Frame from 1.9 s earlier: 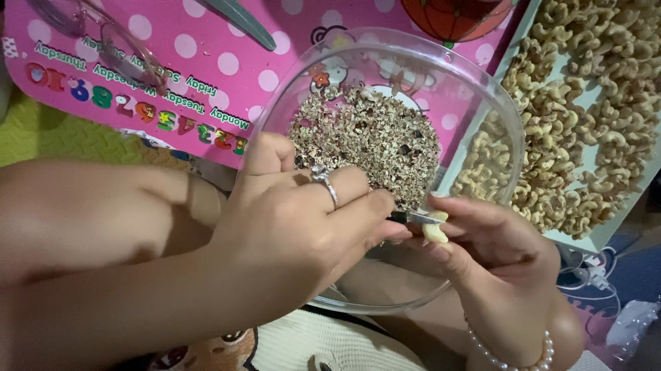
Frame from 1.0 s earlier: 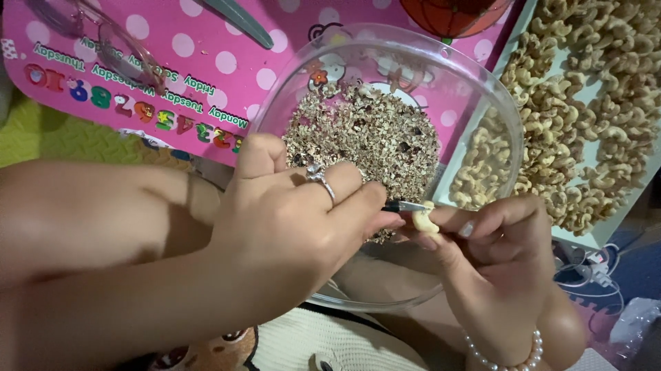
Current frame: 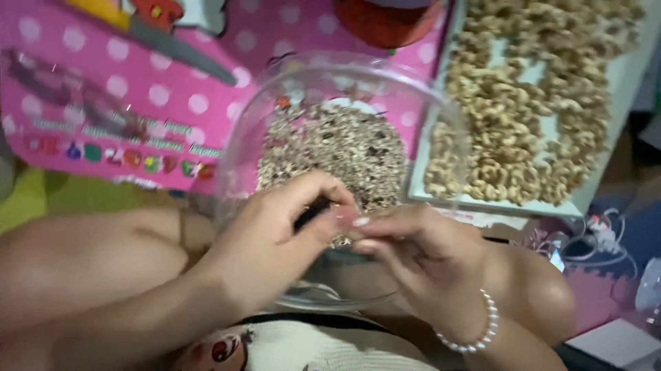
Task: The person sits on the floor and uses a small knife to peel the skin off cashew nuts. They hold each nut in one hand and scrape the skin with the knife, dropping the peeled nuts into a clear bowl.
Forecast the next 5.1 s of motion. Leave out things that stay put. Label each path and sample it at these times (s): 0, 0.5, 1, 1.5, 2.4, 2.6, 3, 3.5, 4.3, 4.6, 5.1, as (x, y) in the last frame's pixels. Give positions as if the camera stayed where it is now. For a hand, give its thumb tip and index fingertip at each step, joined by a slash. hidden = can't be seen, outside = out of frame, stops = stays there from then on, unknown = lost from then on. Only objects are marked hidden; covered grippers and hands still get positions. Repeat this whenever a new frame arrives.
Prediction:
small black-handled knife: (312, 212) (293, 170) (291, 91) (305, 168) (274, 183) (278, 176) (317, 163) (319, 200) (357, 235) (377, 242) (355, 217)
pale cashew nut: (350, 202) (324, 184) hidden hidden hidden hidden hidden hidden hidden hidden hidden
cashew nut with skin patches: hidden hidden hidden hidden hidden hidden (628, 77) (448, 209) (411, 221) (409, 224) (398, 230)
handful of cashews: hidden hidden hidden hidden (562, 113) (577, 117) hidden hidden hidden hidden hidden
left hand: (352, 209)/(347, 211) (314, 178)/(321, 175) (368, 28)/(356, 10) (358, 179)/(380, 172) (317, 194)/(338, 207) (319, 190)/(340, 201) (353, 175)/(371, 188) (382, 216)/(386, 205) (389, 251)/(377, 209) (366, 256)/(359, 241) (347, 233)/(332, 227)
right hand: (361, 244)/(367, 228) (431, 182)/(479, 186) (531, 131)/(548, 108) (468, 80)/(494, 80) (626, 108)/(598, 93) (634, 109)/(622, 97) (612, 89)/(633, 78) (451, 210)/(474, 199) (414, 231)/(417, 217) (410, 237)/(421, 231) (396, 236)/(411, 238)

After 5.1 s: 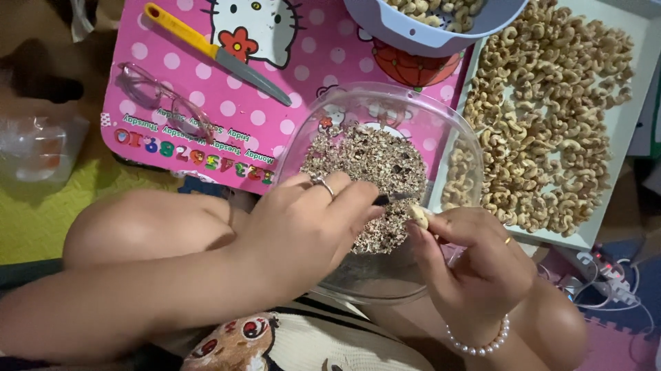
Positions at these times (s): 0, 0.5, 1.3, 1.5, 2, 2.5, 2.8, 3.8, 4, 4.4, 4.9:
small black-handled knife: (385, 199) (386, 207) (379, 196) (378, 202) (352, 198) (360, 259) (360, 255) (353, 232) (356, 234) (359, 231) (363, 221)
cashew nut with skin patches: (418, 216) (419, 209) (406, 217) (399, 224) (382, 227) (379, 260) (377, 253) (375, 225) stops
left hand: (378, 211)/(366, 207) (378, 215)/(367, 209) (382, 209)/(371, 198) (388, 217)/(362, 216) (373, 212)/(348, 218) (352, 261)/(355, 254) (349, 258)/(351, 257) (346, 236)/(359, 226) (347, 240)/(358, 228) (353, 234)/(362, 230) (357, 226)/(360, 222)
right hand: (416, 221)/(429, 223) (413, 217)/(431, 219) (404, 229)/(409, 221) (392, 236)/(402, 231) (367, 244)/(386, 210) (365, 278)/(390, 246) (361, 277)/(386, 244) (352, 242)/(381, 225) (357, 248)/(382, 227) (364, 246)/(382, 226) (361, 243)/(383, 229)

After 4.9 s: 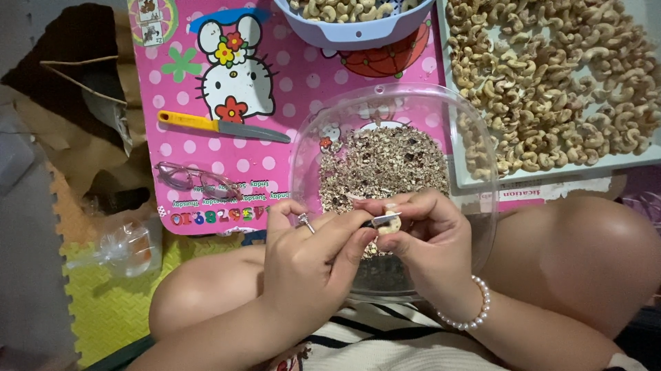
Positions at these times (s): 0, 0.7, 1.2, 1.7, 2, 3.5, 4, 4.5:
small black-handled knife: (370, 223) (362, 223) (369, 230) (372, 231) (372, 230) (355, 169) (362, 186) (351, 209)
left hand: (364, 230)/(369, 224) (358, 232)/(364, 218) (365, 238)/(374, 230) (369, 237)/(370, 224) (371, 237)/(373, 222) (386, 166)/(379, 189) (393, 192)/(393, 206) (386, 225)/(389, 224)
right hand: (380, 243)/(398, 222) (371, 237)/(389, 220) (392, 239)/(392, 215) (397, 239)/(395, 223) (404, 239)/(397, 224) unknown

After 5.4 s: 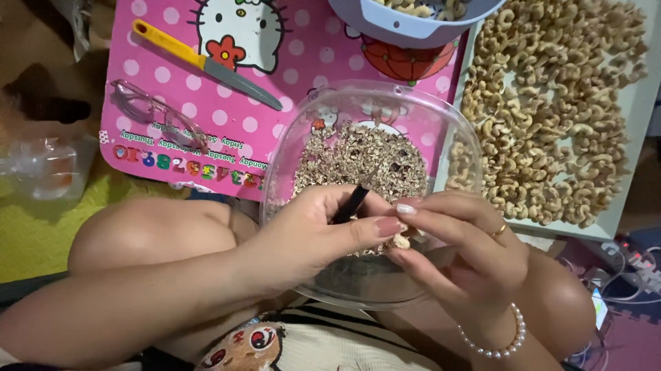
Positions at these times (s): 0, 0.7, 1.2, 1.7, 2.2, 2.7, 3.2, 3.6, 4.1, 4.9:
small black-handled knife: (351, 204) (383, 259) (383, 267) (383, 265) (380, 260) (381, 265) (377, 262) (379, 274) (378, 264) (378, 251)
cashew nut with skin patches: (401, 239) (425, 249) (426, 257) (432, 261) (427, 257) (428, 257) (430, 262) (435, 270) (432, 265) (426, 258)
left hand: (397, 225)/(398, 233) (371, 266)/(380, 254) (371, 271)/(385, 272) (370, 269)/(383, 266) (369, 265)/(377, 263) (368, 266)/(382, 271) (364, 266)/(372, 263) (365, 278)/(381, 280) (366, 269)/(372, 261) (368, 256)/(372, 247)
right hand: (391, 241)/(406, 211) (405, 281)/(442, 234) (413, 291)/(440, 242) (423, 298)/(449, 251) (413, 291)/(441, 248) (414, 298)/(449, 248) (424, 299)/(443, 252) (431, 310)/(451, 258) (421, 304)/(449, 259) (416, 284)/(437, 251)

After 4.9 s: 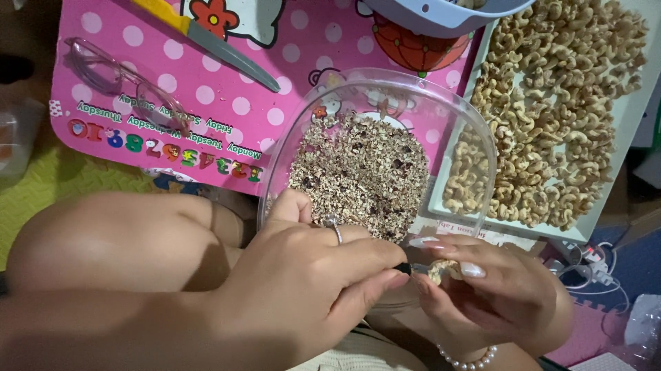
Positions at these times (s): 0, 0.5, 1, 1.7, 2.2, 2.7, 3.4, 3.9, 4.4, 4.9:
small black-handled knife: (405, 268) (403, 254) (409, 275) (403, 263) (400, 255) hidden hidden (408, 271) (417, 254) (414, 257)
cashew nut with skin patches: (441, 269) (446, 269) (446, 267) (438, 261) (435, 248) (442, 239) (426, 266) (423, 262) (427, 251) (420, 251)
left hand: (396, 275)/(396, 263) (397, 264)/(402, 251) (400, 286)/(402, 280) (394, 266)/(392, 265) (392, 261)/(385, 261) (391, 238)/(460, 224) (375, 268)/(426, 240) (386, 267)/(419, 238) (371, 241)/(424, 230) (348, 246)/(412, 225)
right hand: (425, 292)/(460, 266) (446, 289)/(470, 253) (446, 297)/(471, 256) (438, 281)/(456, 251) (449, 274)/(465, 249) (445, 248)/(473, 240) (425, 277)/(420, 260) (422, 280)/(415, 268) (422, 271)/(419, 272) (418, 265)/(416, 271)

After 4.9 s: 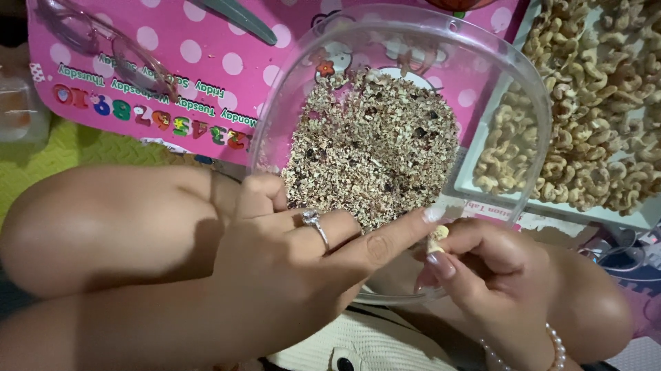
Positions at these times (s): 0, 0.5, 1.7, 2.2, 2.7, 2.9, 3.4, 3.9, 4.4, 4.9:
small black-handled knife: (425, 252) (420, 256) (419, 265) (417, 260) (412, 245) (414, 263) (414, 261) (415, 258) (372, 248) (325, 238)
cashew nut with skin patches: (437, 239) (440, 249) (437, 255) (432, 258) (419, 263) (431, 257) (405, 277) (440, 243) (436, 246) hidden
left hand: (345, 234)/(424, 214) (367, 249)/(429, 225) (359, 258)/(433, 243) (357, 238)/(435, 221) (376, 232)/(428, 207) (379, 255)/(424, 224) (374, 234)/(417, 201) (370, 249)/(421, 224) (377, 242)/(420, 214) (329, 255)/(368, 174)
right hand: (432, 256)/(431, 261) (437, 268)/(434, 271) (437, 271)/(431, 276) (433, 274)/(428, 277) (422, 277)/(423, 280) (424, 274)/(425, 283) (414, 294)/(399, 278) (440, 261)/(429, 270) (442, 268)/(433, 272) (388, 227)/(416, 251)

